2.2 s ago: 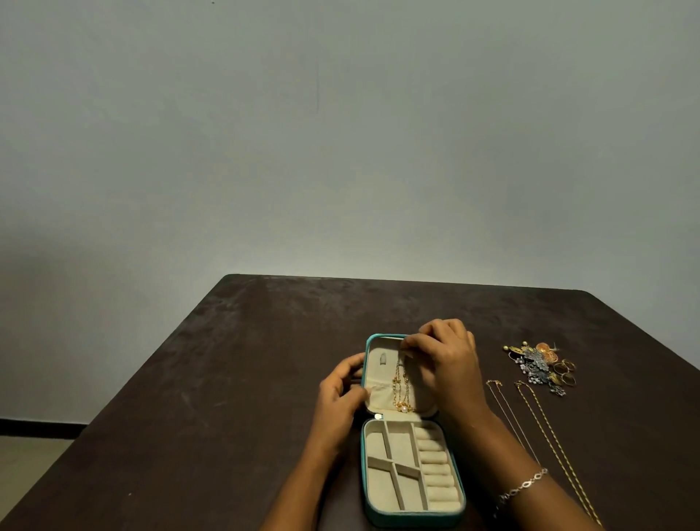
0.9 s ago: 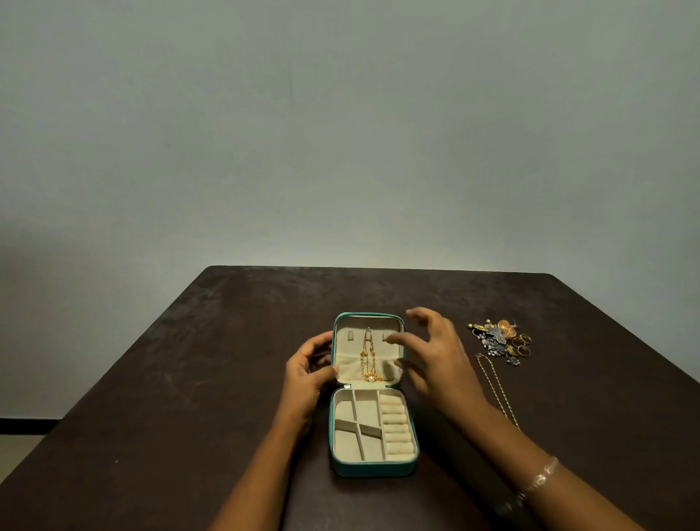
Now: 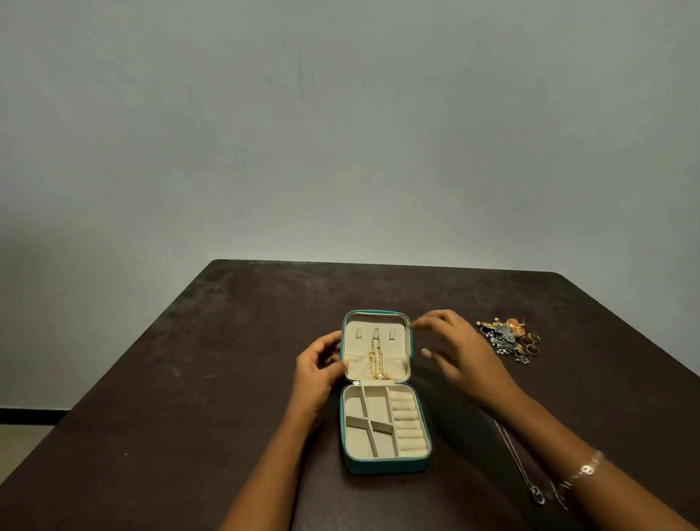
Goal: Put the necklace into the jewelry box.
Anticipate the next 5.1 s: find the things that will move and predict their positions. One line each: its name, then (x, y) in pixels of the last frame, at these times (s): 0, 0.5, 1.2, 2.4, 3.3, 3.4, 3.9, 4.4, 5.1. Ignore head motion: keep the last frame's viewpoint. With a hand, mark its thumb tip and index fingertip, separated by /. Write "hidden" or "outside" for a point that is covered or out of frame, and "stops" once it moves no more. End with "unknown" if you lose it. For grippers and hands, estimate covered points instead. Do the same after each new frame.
thin gold pendant necklace: (516, 460) (516, 460) (516, 460) (524, 409) (542, 395) (547, 389) (592, 430) (590, 444) (623, 429)
left hand: (346, 369)/(346, 336) (343, 358)/(341, 337) (435, 301)/(439, 293) (463, 329)/(473, 335) (471, 306)/(484, 303) (477, 309)/(494, 308) (532, 374)/(548, 374) (569, 411)/(555, 383) (577, 376)/(589, 374)
right hand: (422, 351)/(409, 326) (553, 471)/(533, 467) (542, 497)/(532, 495) (534, 493)/(535, 493) (553, 467)/(542, 461) (567, 443)/(551, 429) (570, 444)/(571, 380) (563, 450)/(567, 381) (564, 446)/(557, 439)

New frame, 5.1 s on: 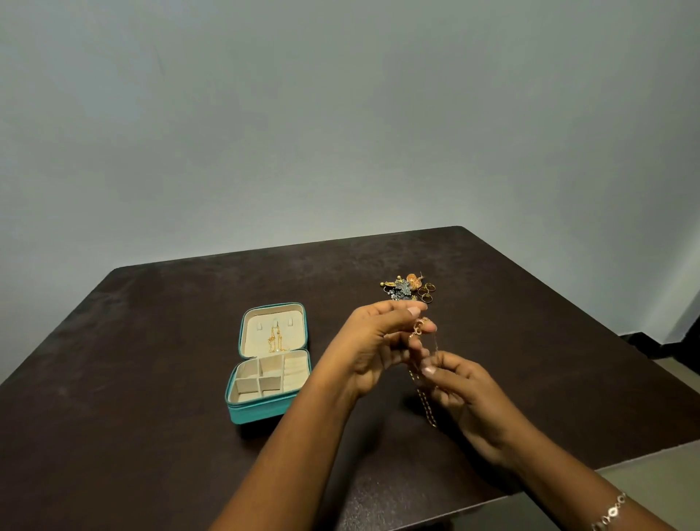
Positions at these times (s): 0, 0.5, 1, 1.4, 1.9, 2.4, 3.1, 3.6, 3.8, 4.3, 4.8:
thin gold pendant necklace: (424, 348) (397, 346) (382, 321) (356, 323) (330, 313) (270, 314) (248, 335) (250, 338) (252, 339) (256, 340) (257, 343)
left hand: (420, 312)/(432, 309) (374, 327)/(375, 328) (359, 337)/(366, 335) (235, 313)/(239, 310) (256, 336)/(250, 326) (242, 342)/(248, 318) (239, 323)/(250, 314) stops
right hand: (413, 374)/(411, 369) (451, 359)/(427, 346) (385, 291)/(373, 298) (352, 275)/(349, 289) (324, 270)/(321, 284) (270, 272)/(264, 283) (238, 300)/(236, 311) (252, 308)/(242, 301) (255, 310)/(244, 300) (258, 320)/(245, 304) (272, 295)/(269, 294)

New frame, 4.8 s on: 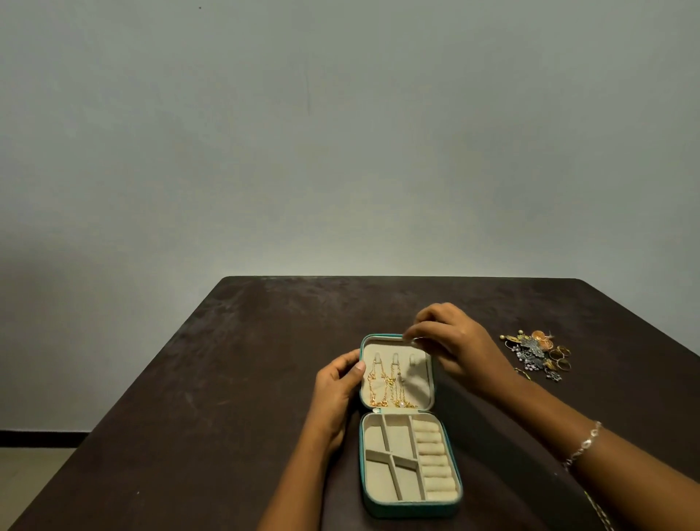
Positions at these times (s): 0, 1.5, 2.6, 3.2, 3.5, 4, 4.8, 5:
beaded gold chain: (595, 508) (595, 508) (588, 446) (592, 439) (612, 441) (654, 471) (676, 500) (687, 489)
left hand: (365, 364)/(374, 352) (540, 371)/(547, 364) (499, 355)/(507, 360) (486, 338)/(508, 336) (501, 332)/(517, 331) (568, 370)/(589, 367) (643, 432)/(637, 418) (658, 417)/(665, 413)
right hand: (417, 341)/(406, 336) outside outside outside (647, 529)/(637, 528) (664, 473)/(643, 433) (655, 480)/(645, 422) (648, 482)/(638, 437)

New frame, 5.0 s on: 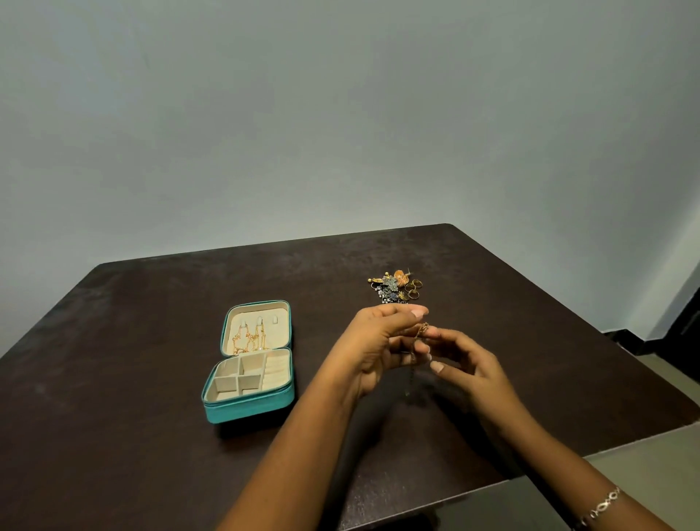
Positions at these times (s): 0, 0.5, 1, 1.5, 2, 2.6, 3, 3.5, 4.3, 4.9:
beaded gold chain: (415, 358) (409, 342) (407, 338) (382, 312) (300, 314) (260, 296) (250, 297) (261, 307) (270, 307) (270, 304)
left hand: (424, 315)/(433, 311) (390, 300)/(397, 299) (381, 343)/(381, 331) (335, 328)/(334, 311) (215, 326)/(217, 327) (231, 303)/(236, 302) (227, 297)/(235, 291) (229, 296)/(235, 290) stops
right hand: (427, 365)/(422, 334) (429, 371)/(422, 369) (458, 340)/(438, 327) (373, 283)/(365, 288) (297, 276)/(291, 284) (259, 265)/(256, 273) (251, 267)/(248, 273) (256, 277)/(255, 281) (263, 284)/(256, 273) (269, 277)/(265, 270)

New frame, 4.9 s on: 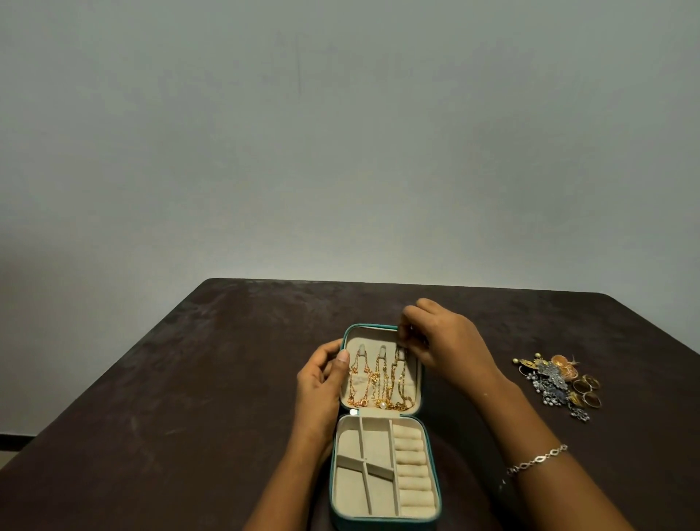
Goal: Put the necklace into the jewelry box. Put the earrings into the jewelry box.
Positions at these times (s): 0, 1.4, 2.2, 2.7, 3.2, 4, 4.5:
wide gold ring: (592, 400) (592, 400) (592, 400) (592, 400) (592, 400) (589, 399) (565, 401)
left hand: (347, 353)/(354, 344) (366, 390)/(346, 346) (343, 366)/(349, 350) (336, 374)/(343, 353) (326, 349)/(334, 325) (537, 405)/(555, 407) (575, 429)/(573, 396)
right hand: (400, 340)/(398, 329) (388, 395)/(406, 325) (411, 363)/(412, 330) (468, 426)/(452, 398) (589, 456)/(583, 438) (585, 391)/(589, 388) (566, 403)/(572, 404)

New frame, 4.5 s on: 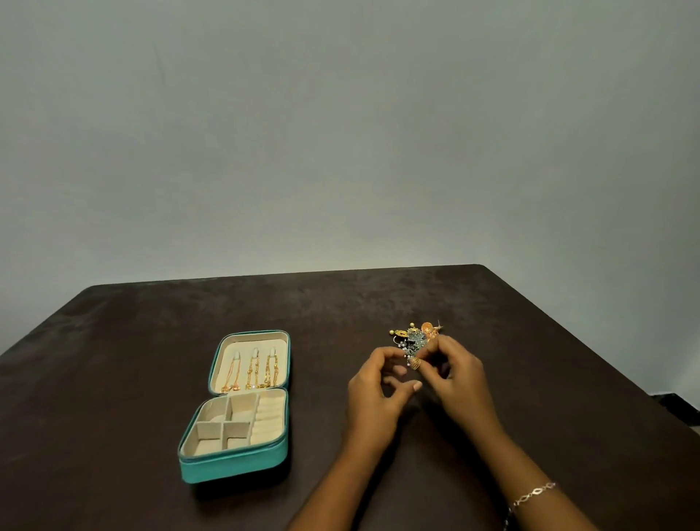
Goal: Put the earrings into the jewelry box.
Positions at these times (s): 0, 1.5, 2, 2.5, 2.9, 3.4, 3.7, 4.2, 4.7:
wide gold ring: (415, 362) (266, 400) (266, 407) stops
thin metal ring: (446, 344) (446, 344) (446, 344) (446, 344) (446, 344) (446, 344) (446, 344) (444, 346) (301, 392)
left hand: (417, 384)/(411, 357) (246, 418)/(260, 385) (246, 417)/(271, 377) (246, 420)/(271, 381) (248, 419)/(270, 389) (239, 420)/(260, 400) (240, 421)/(261, 405) (236, 427)/(262, 407) (247, 421)/(261, 408)
right hand: (416, 363)/(418, 364) (278, 403)/(273, 396) (272, 406)/(266, 399) (274, 401)/(270, 398) (274, 400)/(268, 400) (431, 375)/(427, 368) (450, 351)/(446, 344) (447, 341)/(446, 343) (308, 394)/(310, 393)

